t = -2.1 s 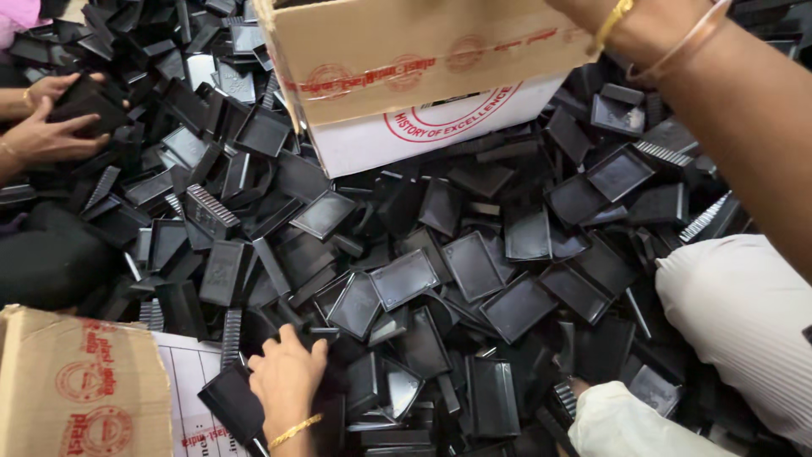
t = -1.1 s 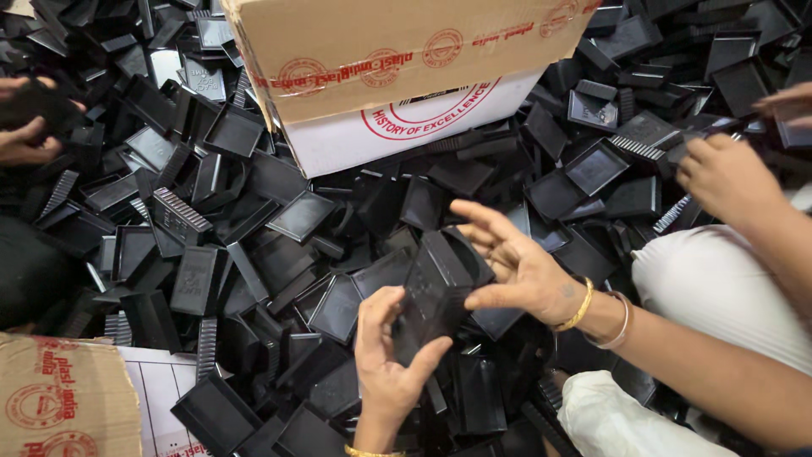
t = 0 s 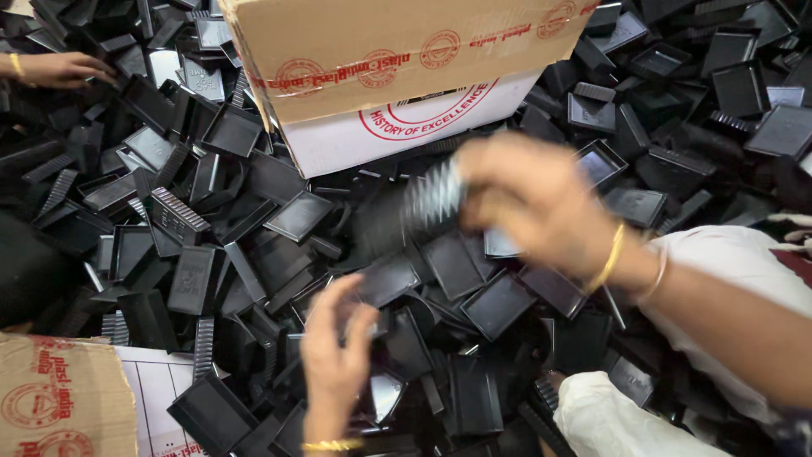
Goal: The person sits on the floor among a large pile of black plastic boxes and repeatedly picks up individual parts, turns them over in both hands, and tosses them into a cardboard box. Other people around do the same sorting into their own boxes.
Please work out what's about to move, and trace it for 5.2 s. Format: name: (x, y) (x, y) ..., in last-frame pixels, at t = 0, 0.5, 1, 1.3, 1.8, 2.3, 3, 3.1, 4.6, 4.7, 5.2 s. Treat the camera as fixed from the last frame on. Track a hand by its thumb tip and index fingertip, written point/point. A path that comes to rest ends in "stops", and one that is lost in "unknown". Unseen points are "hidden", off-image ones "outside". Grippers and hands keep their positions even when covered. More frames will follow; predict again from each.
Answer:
black plastic case half: (386, 278) (386, 278) (386, 278) (383, 280) (418, 287) (429, 278) (411, 244) (433, 280) (449, 280) (443, 284) hidden
black ribbed plastic case half: hidden hidden hidden hidden (411, 352) (460, 288) (467, 284) (450, 274) (457, 277) (447, 278) hidden
left hand: (366, 315)/(351, 292) (303, 356)/(288, 338) (320, 311)/(299, 305) (375, 300)/(350, 283) (400, 301)/(372, 268) (416, 302)/(404, 277) (401, 295)/(394, 294) (421, 301)/(408, 295) (458, 328)/(428, 271) (436, 308)/(418, 272) (228, 327)/(209, 322)
right hand: (472, 208)/(466, 167) (443, 337)/(438, 301) (432, 382)/(405, 323) (429, 391)/(386, 342) (431, 375)/(398, 329) (459, 285)/(462, 243) (468, 282)/(469, 241) (468, 283)/(458, 248) (474, 263)/(453, 240) (470, 273)/(450, 243) (470, 141)/(493, 72)

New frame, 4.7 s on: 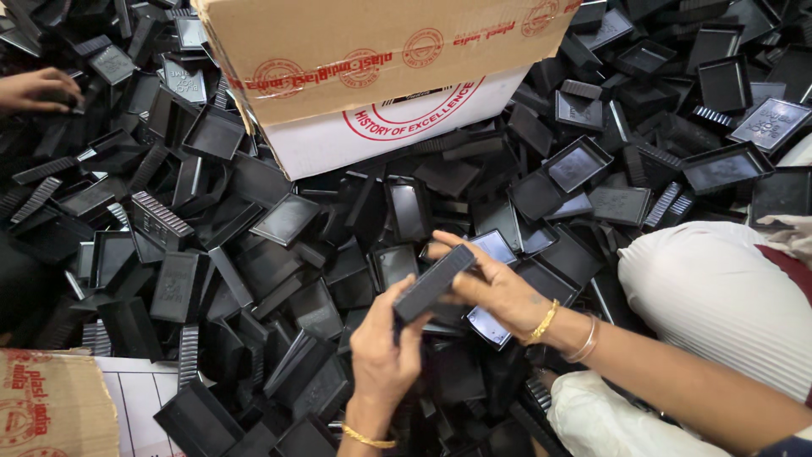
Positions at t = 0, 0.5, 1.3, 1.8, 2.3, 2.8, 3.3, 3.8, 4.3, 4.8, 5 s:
black plastic case half: hidden hidden (357, 289) (423, 294) (429, 290) hidden hidden hidden hidden hidden hidden
black ribbed plastic case half: hidden hidden (449, 289) (438, 290) (425, 281) hidden hidden hidden hidden hidden hidden
black plastic tray-shaped case half: (198, 420) (198, 420) (198, 420) (198, 420) (198, 420) (198, 420) (198, 420) (169, 432) (392, 351) (401, 302) (424, 308)
black ribbed plastic case half: hidden hidden hidden hidden hidden (449, 297) (449, 297) (452, 301) (426, 310) (426, 297) (433, 301)
left hand: (428, 310)/(408, 274) (216, 334)/(197, 329) (384, 324)/(337, 291) (450, 343)/(402, 283) (414, 327)/(396, 299) (248, 344)/(242, 339) (266, 358)/(246, 370) (225, 357)/(182, 363) (352, 362)/(354, 333) (426, 341)/(391, 298) (446, 347)/(407, 294)
right hand: (462, 274)/(441, 244) (457, 140)/(478, 71) (466, 326)/(438, 236) (447, 339)/(437, 235) (457, 277)/(441, 247) (444, 179)/(440, 137) (493, 302)/(464, 286) (487, 291)/(450, 275) (441, 339)/(409, 265) (440, 317)/(430, 251) (444, 316)/(438, 249)

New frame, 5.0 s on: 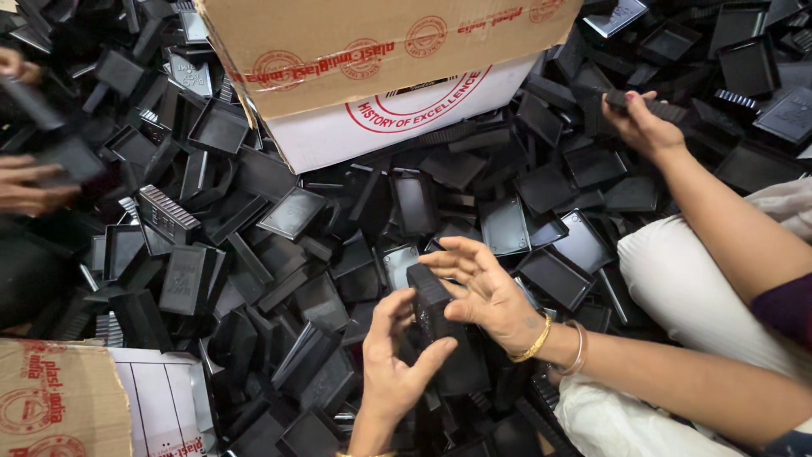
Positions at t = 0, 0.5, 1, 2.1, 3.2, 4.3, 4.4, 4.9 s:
black plastic tray-shaped case half: (428, 302) (420, 282) hidden hidden hidden hidden hidden hidden
black ribbed plastic case half: (436, 294) (424, 274) hidden hidden hidden hidden hidden hidden
black ribbed plastic case half: hidden hidden hidden (420, 310) (334, 310) (433, 292) (426, 293) hidden
black plastic case half: hidden hidden hidden (461, 313) (458, 331) (443, 296) (435, 300) hidden
left hand: (452, 341)/(413, 287) (416, 320)/(394, 293) (252, 303)/(239, 291) (458, 334)/(409, 312) (376, 323)/(315, 307) (441, 340)/(409, 293) (424, 333)/(403, 299) (314, 364)/(289, 348)
right hand: (450, 309)/(444, 243) (460, 274)/(445, 237) (456, 76)/(491, 10) (458, 283)/(441, 268) (481, 369)/(438, 329) (453, 297)/(441, 246) (453, 294)/(438, 250) (429, 181)/(425, 132)

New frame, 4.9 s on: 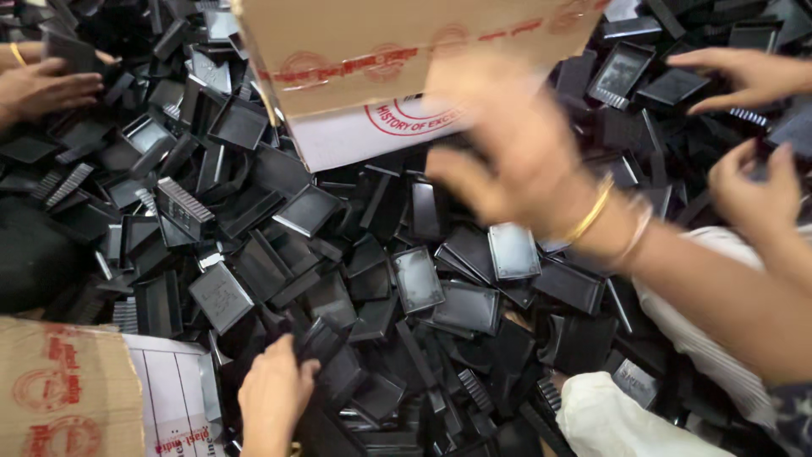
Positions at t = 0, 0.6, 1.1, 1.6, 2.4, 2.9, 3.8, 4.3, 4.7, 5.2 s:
black ribbed plastic case half: hidden (363, 375) (381, 316) (422, 318) hidden hidden hidden hidden hidden hidden
black plastic case half: hidden (437, 290) (431, 305) (434, 312) hidden hidden hidden hidden hidden hidden
black embossed plastic case half: (222, 297) (222, 297) (222, 297) (222, 297) (222, 297) (231, 293) (421, 296) (396, 294) hidden hidden
black ribbed plastic case half: hidden hidden hidden hidden (420, 282) (422, 280) (440, 279) (407, 287) hidden hidden
left hand: (317, 360)/(294, 344) (361, 394)/(352, 363) (402, 348)/(365, 312) (450, 365)/(410, 303) (235, 306)/(192, 295) (260, 303)/(227, 309) (424, 340)/(400, 290) (403, 318)/(380, 283) (333, 299)/(315, 278) (373, 372)/(384, 321)
right hand: (443, 184)/(442, 137) (453, 293)/(428, 285) (454, 338)/(419, 265) (441, 343)/(419, 275) (448, 113)/(473, 46) (421, 316)/(421, 278) (447, 335)/(431, 245) (435, 303)/(423, 230) (495, 58)/(507, 25) (515, 195)/(520, 156)

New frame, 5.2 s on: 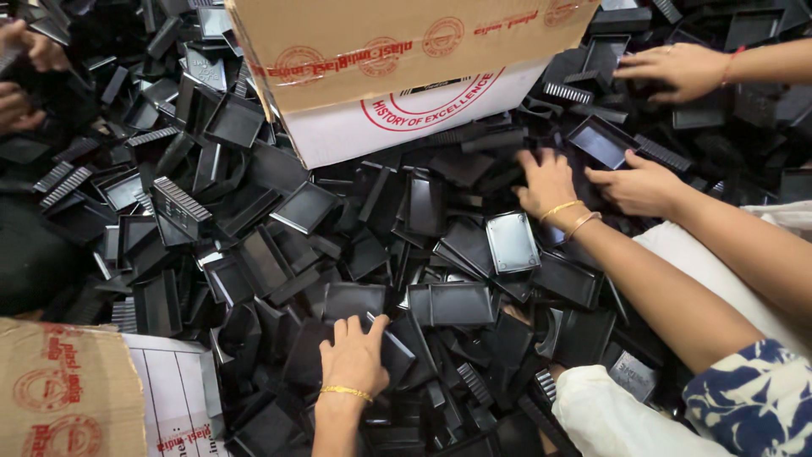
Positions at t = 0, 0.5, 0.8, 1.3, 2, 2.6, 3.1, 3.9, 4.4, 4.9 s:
black plastic case half with curved edge: (387, 349) (381, 331) (379, 316) (398, 306) (405, 295) (395, 293) (409, 309) (423, 303) (418, 292) hidden
black ribbed plastic case half: hidden hidden hidden (438, 277) (439, 273) (434, 296) (442, 296) (443, 291) (431, 284) hidden
left hand: (373, 369)/(383, 317) (382, 315)/(375, 289) (397, 307)/(383, 285) (393, 303)/(379, 285) (416, 311)/(396, 271) (382, 305)/(365, 274) (431, 333)/(398, 280) (442, 343)/(424, 296) (401, 317)/(396, 281) (361, 292)/(333, 268)
right hand: (512, 190)/(517, 151) (515, 194)/(528, 169) (502, 213)/(503, 195) (450, 293)/(433, 257) (454, 289)/(475, 278) (444, 307)/(439, 248) (451, 310)/(438, 251) (459, 322)/(446, 255) (455, 281)/(444, 231) (479, 70)/(497, 48)

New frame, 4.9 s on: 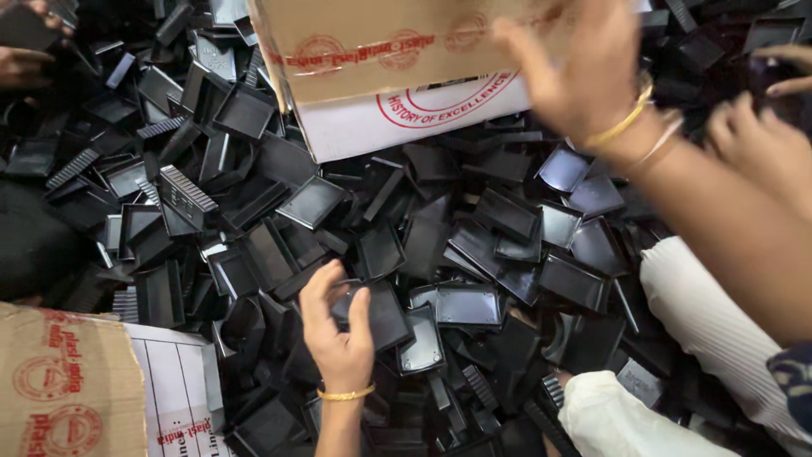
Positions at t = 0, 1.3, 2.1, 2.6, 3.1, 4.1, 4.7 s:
black plastic case half: hidden (432, 293) (443, 266) (444, 260) hidden hidden hidden
black plastic case half with curved edge: hidden hidden hidden hidden hidden (532, 202) (506, 244)
left hand: (366, 289)/(338, 264) (448, 299)/(433, 264) (443, 301)/(418, 265) (414, 291)/(394, 266) (370, 297)/(337, 269) (246, 266)/(233, 254) (226, 194)/(180, 195)
right hand: (496, 68)/(515, 45) (459, 321)/(439, 250) (474, 262)/(458, 216) (474, 271)/(472, 236) unknown

